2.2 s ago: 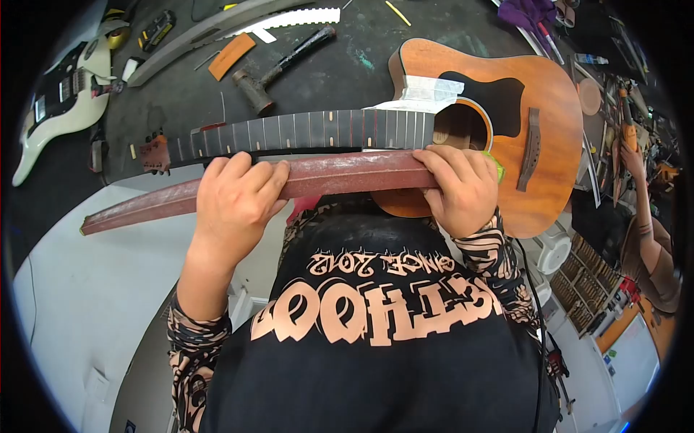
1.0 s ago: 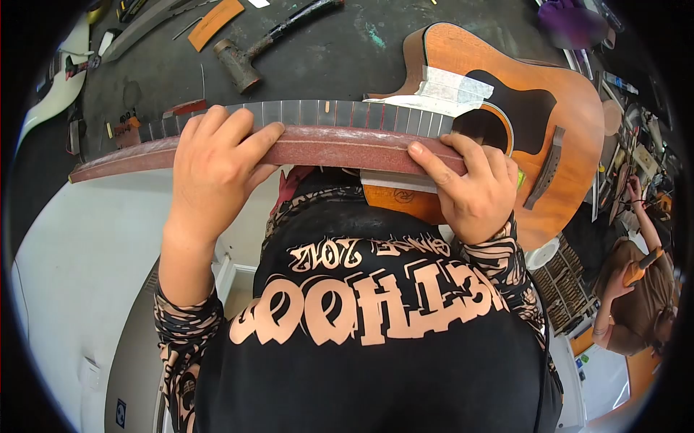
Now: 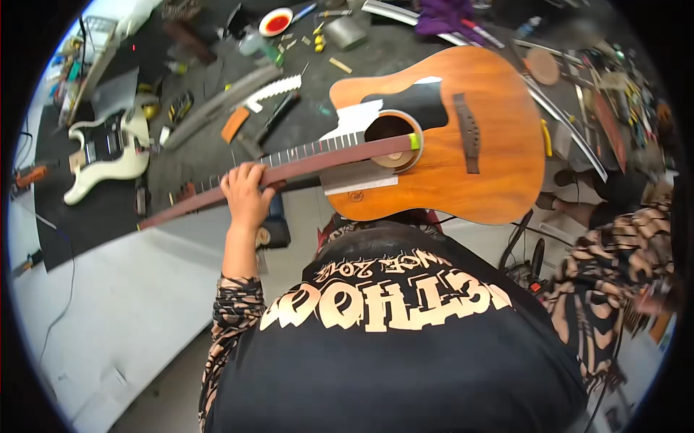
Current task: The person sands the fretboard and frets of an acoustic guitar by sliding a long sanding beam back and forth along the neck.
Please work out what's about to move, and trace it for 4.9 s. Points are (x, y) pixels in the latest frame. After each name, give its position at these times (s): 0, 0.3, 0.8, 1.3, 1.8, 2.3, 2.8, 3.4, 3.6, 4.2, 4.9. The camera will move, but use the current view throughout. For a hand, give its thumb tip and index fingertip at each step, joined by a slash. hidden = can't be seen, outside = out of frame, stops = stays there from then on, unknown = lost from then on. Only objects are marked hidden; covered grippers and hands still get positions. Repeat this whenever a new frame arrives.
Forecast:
long reddish sanding beam: (280, 173) (277, 169) (270, 177) (286, 170) (292, 174) (288, 175) (282, 175) (313, 172) (279, 175) (312, 171) (301, 159)
left hand: (271, 186)/(265, 168) (276, 184)/(265, 166) (279, 189)/(265, 170) (275, 190)/(264, 170) (280, 196)/(274, 172) (275, 195)/(270, 172) (267, 194)/(262, 173) (309, 183)/(288, 166) (278, 190)/(255, 173) (311, 184)/(284, 163) (307, 172)/(282, 151)
right hand: (641, 135)/(638, 122) (665, 246)/(670, 241) (378, 180)/(341, 158) (387, 158)/(350, 154) (396, 162)/(365, 160) (388, 161)/(356, 162) (387, 160)/(356, 161) (416, 155)/(383, 153) (375, 161)/(341, 162) (415, 154)/(392, 150) (405, 138)/(376, 135)

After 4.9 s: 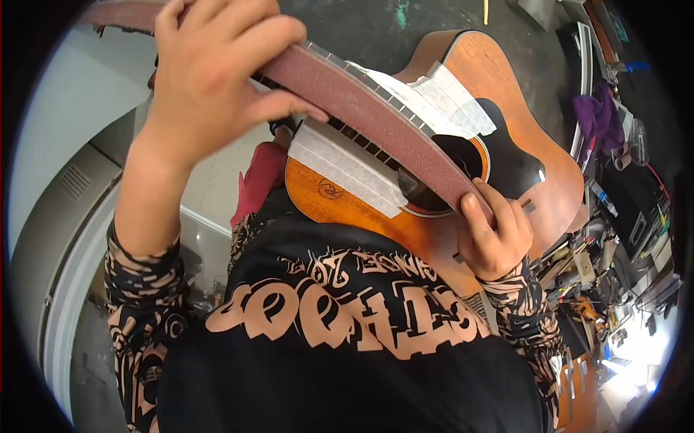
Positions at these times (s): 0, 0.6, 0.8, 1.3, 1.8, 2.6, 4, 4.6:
long reddish sanding beam: (309, 76) (247, 44) (286, 73) (243, 87) (291, 117) (299, 103) (308, 67) (260, 28)
left hand: (298, 108)/(288, 33) (267, 78)/(218, 24) (298, 101)/(259, 42) (220, 96)/(207, 44) (267, 126)/(265, 78) (292, 131)/(274, 61) (296, 92)/(281, 18) (250, 52)/(204, 0)
right hand: (463, 200)/(452, 179) (443, 191)/(420, 164) (451, 206)/(434, 189) (418, 211)/(390, 183) (438, 231)/(426, 211) (441, 218)/(438, 198) (474, 196)/(457, 165) (440, 160)/(421, 117)

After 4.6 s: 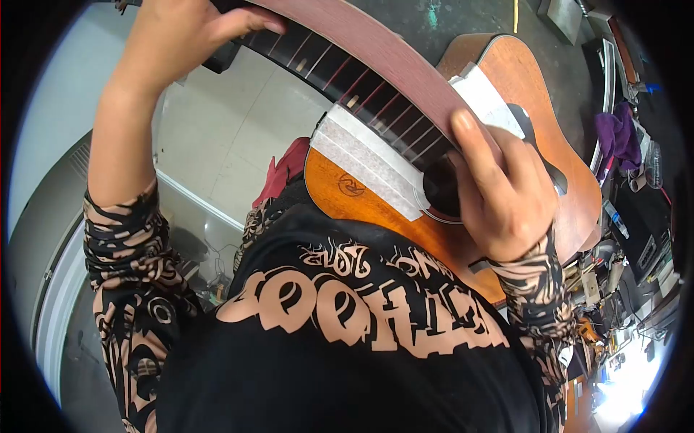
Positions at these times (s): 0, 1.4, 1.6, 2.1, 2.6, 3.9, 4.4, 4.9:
long reddish sanding beam: (298, 6) (249, 50) (308, 86) (248, 69) (313, 88) (275, 10) (322, 21) (279, 24)
left hand: (283, 32)/outside (245, 50)/(225, 4) (265, 84)/(278, 29) (216, 63)/(214, 17) (283, 94)/(290, 37) (248, 31)/outside (284, 29)/outside (241, 36)/outside
right hand: (468, 162)/(456, 115) (442, 190)/(407, 149) (459, 214)/(442, 185) (427, 201)/(392, 162) (469, 224)/(458, 195) (480, 173)/(458, 125) (481, 179)/(510, 134) (410, 172)/(468, 154)

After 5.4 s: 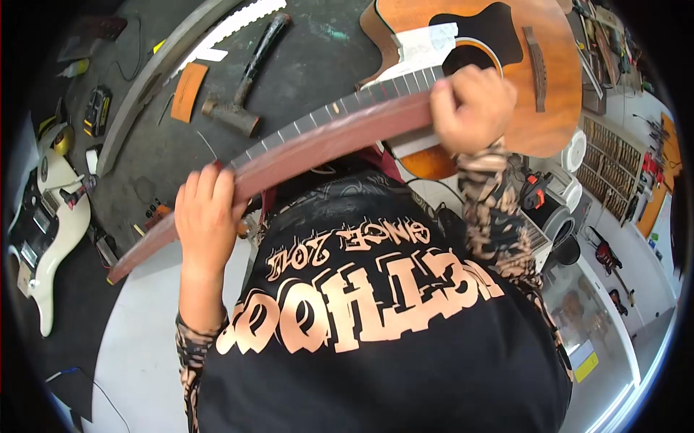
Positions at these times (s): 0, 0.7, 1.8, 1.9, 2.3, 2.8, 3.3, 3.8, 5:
long reddish sanding beam: (271, 168) (283, 174) (277, 179) (281, 174) (276, 168) (324, 140) (277, 154) (257, 154) (279, 138)
left hand: (237, 200)/(230, 172) (238, 220)/(229, 185) (240, 222)/(230, 196) (244, 218)/(234, 192) (240, 213)/(230, 188) (289, 183)/(283, 157) (236, 207)/(227, 177) (221, 202)/(207, 183) (245, 187)/(232, 162)
right hand: (439, 84)/(450, 97) (434, 101)/(444, 111) (427, 102)/(441, 117) (433, 100)/(447, 115) (432, 92)/(443, 106) (479, 71)/(490, 86) (431, 73)/(443, 79) (410, 70)/(422, 78) (436, 54)/(449, 64)

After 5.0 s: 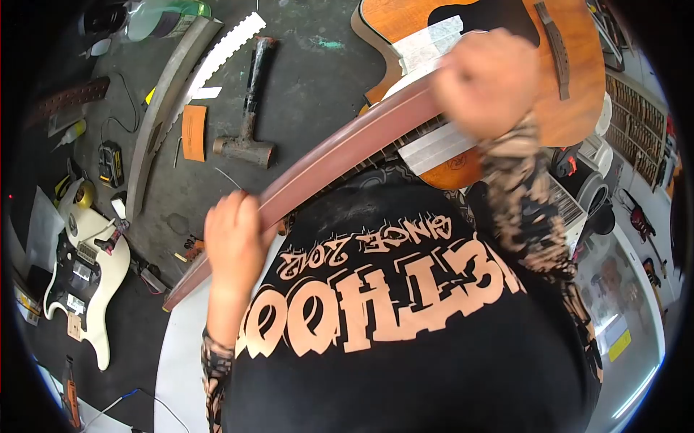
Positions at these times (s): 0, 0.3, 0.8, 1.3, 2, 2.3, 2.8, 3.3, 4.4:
long reddish sanding beam: (291, 187) (261, 211) (281, 224) (295, 188) (277, 188) (321, 163) (287, 187) (269, 212) (302, 214)
left hand: (272, 222)/(253, 207) (243, 245)/(226, 229) (265, 256)/(246, 233) (276, 228)/(258, 204) (259, 227)/(239, 207) (302, 207)/(284, 174) (266, 221)/(249, 193) (251, 248)/(233, 227) (284, 246)/(265, 223)
right hand: (440, 63)/(456, 73) (378, 97)/(396, 109) (429, 103)/(445, 112) (460, 76)/(474, 84) (423, 80)/(438, 91) (490, 43)/(495, 50) (436, 72)/(453, 82) (392, 107)/(406, 114) (441, 108)/(455, 121)

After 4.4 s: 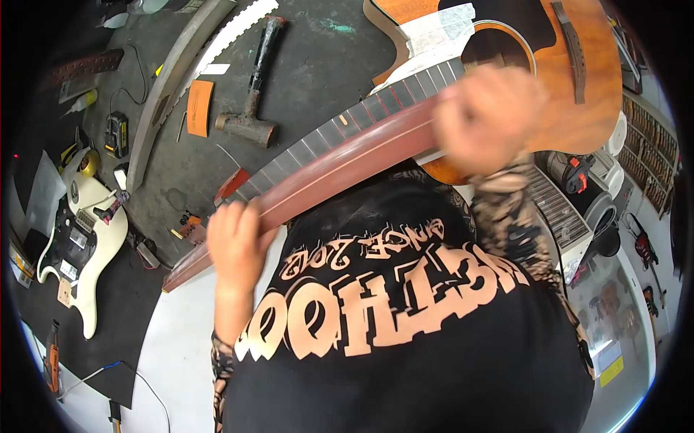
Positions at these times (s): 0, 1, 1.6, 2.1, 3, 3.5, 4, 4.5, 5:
long reddish sanding beam: (293, 193) (293, 203) (340, 185) (320, 230) (313, 189) (307, 192) (304, 195) (339, 169) (326, 169)
left hand: (276, 228)/(258, 201) (262, 233)/(249, 208) (322, 219)/(302, 187) (282, 250)/(278, 235) (279, 218)/(272, 189) (270, 221)/(265, 196) (269, 226)/(261, 198) (296, 204)/(297, 170) (294, 209)/(283, 174)
right hand: (447, 91)/(462, 106) (438, 118)/(451, 129) (502, 99)/(509, 111) (516, 141)/(509, 134) (488, 104)/(481, 105) (463, 114)/(456, 106) (462, 107)/(456, 110) (504, 76)/(510, 85) (491, 69)/(500, 84)

